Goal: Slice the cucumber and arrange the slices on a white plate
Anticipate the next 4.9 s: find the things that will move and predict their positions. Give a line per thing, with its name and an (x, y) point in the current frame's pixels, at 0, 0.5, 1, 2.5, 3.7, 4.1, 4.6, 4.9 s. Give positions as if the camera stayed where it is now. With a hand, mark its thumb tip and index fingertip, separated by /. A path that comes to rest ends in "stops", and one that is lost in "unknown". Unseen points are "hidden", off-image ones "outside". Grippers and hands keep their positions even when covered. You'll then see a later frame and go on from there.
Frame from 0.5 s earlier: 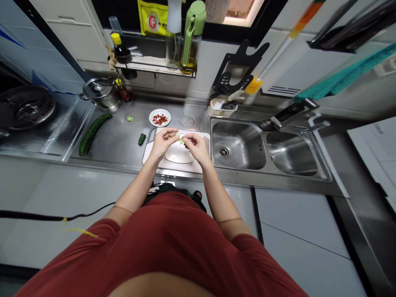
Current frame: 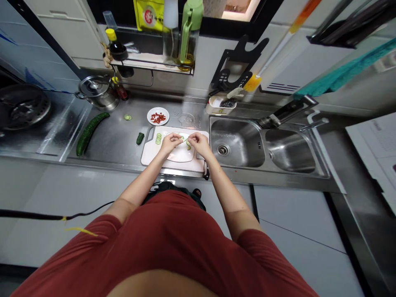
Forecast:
left hand: (184, 141)/(181, 138) (186, 146)/(184, 143) (185, 145)/(185, 144) (185, 144)/(186, 143) (188, 144)/(187, 142) (181, 143)/(181, 141) (156, 143)/(155, 142) (156, 143)/(154, 141)
right hand: (189, 139)/(189, 139) (191, 143)/(190, 143) (192, 143)/(190, 143) (199, 143)/(197, 144) (197, 144)/(197, 145) (196, 145)/(195, 146) (199, 151)/(197, 152) (201, 155)/(200, 156)

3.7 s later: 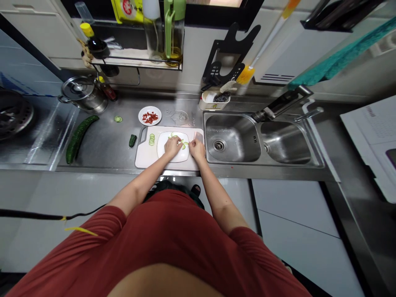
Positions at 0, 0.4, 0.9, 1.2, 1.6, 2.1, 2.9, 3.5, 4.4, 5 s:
thin cucumber slice: (152, 143) (152, 143) (152, 143) (152, 143) (151, 142) (151, 139) (164, 131) (169, 135) stops
left hand: (181, 143)/(181, 141) (175, 143)/(174, 141) (149, 145)/(148, 144) (149, 144)/(147, 143) (151, 145)/(148, 143) (152, 140)/(150, 140) (162, 132)/(159, 130) (165, 134)/(163, 129) (168, 136)/(163, 122) (169, 138)/(163, 124)
right hand: (191, 143)/(191, 144) (190, 144)/(189, 145) (193, 151)/(192, 151) (196, 154)/(195, 155) (196, 156)/(195, 157) (196, 157)/(195, 157) (181, 138)/(181, 139) (171, 133)/(172, 136) (172, 138)/(171, 137) (171, 143)/(169, 139)

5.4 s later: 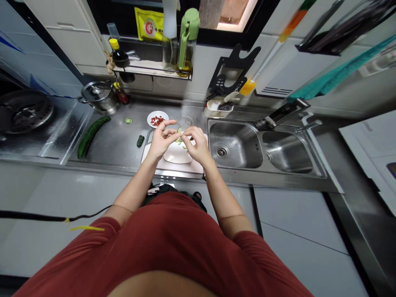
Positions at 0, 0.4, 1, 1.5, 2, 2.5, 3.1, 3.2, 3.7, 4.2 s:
thin cucumber slice: (181, 133) (181, 133) (180, 142) (178, 154) stops
left hand: (181, 135)/(176, 123) (182, 135)/(177, 123) (180, 145)/(179, 137) (176, 155)/(178, 150) (175, 156)/(177, 152) stops
right hand: (183, 137)/(182, 139) (183, 136)/(183, 140) (181, 145)/(182, 148) (179, 156)/(179, 158) (178, 157)/(179, 158) stops

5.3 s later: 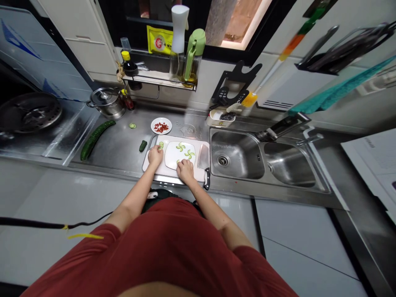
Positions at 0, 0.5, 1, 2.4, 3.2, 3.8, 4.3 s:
thin cucumber slice: (161, 148) (160, 147) (163, 146) (179, 142) (184, 145) stops
left hand: (161, 151)/(161, 147) (161, 149)/(158, 147) (164, 146)/(162, 145) (180, 143)/(177, 140) (180, 140)/(187, 152) (181, 144)/(184, 141) (182, 146)/(179, 136)
right hand: (179, 166)/(178, 166) (179, 165)/(178, 165) (179, 165)/(178, 165) (180, 140)/(180, 143) (188, 142)/(186, 144) (188, 144)/(185, 146) (186, 144)/(186, 148)

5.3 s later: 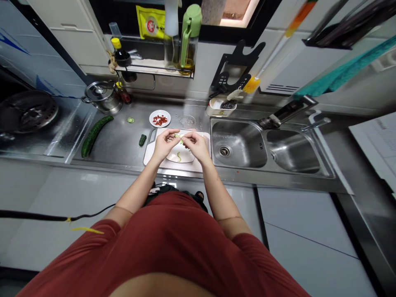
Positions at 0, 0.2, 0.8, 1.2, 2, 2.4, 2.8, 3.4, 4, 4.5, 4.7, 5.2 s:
thin cucumber slice: (180, 137) (181, 138) (179, 154) stops
left hand: (181, 140)/(179, 132) (180, 141)/(179, 136) (178, 156)/(178, 153) (178, 158)/(178, 155) (177, 158)/(177, 157) (177, 159)/(180, 157) (176, 159)/(180, 158) (176, 157)/(178, 156) (177, 159)/(181, 157) (176, 159)/(181, 158) (174, 158)/(179, 156) (175, 156)/(180, 155)
right hand: (182, 138)/(184, 139) (183, 139)/(185, 139) (183, 153)/(182, 153) (182, 154)/(181, 155) stops

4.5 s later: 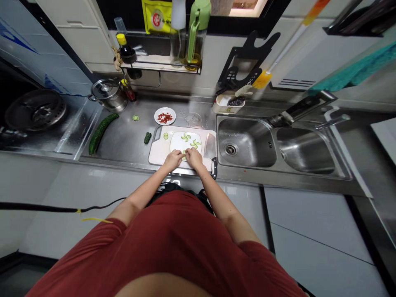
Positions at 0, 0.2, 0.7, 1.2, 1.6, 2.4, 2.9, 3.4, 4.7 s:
left hand: (181, 157)/(186, 156) (179, 156)/(184, 154) (180, 154)/(185, 153) (183, 151)/(187, 150) (183, 151)/(186, 150) (184, 150)/(186, 150) (184, 150)/(185, 149) (166, 139)/(166, 138) unknown
right hand: (187, 153)/(185, 152) (188, 153)/(186, 151) (188, 153)/(186, 154) (188, 154)/(186, 153) (188, 154)/(186, 154) (188, 154)/(186, 154) (189, 153)/(187, 153) (196, 155)/(193, 154) (201, 159)/(199, 158)

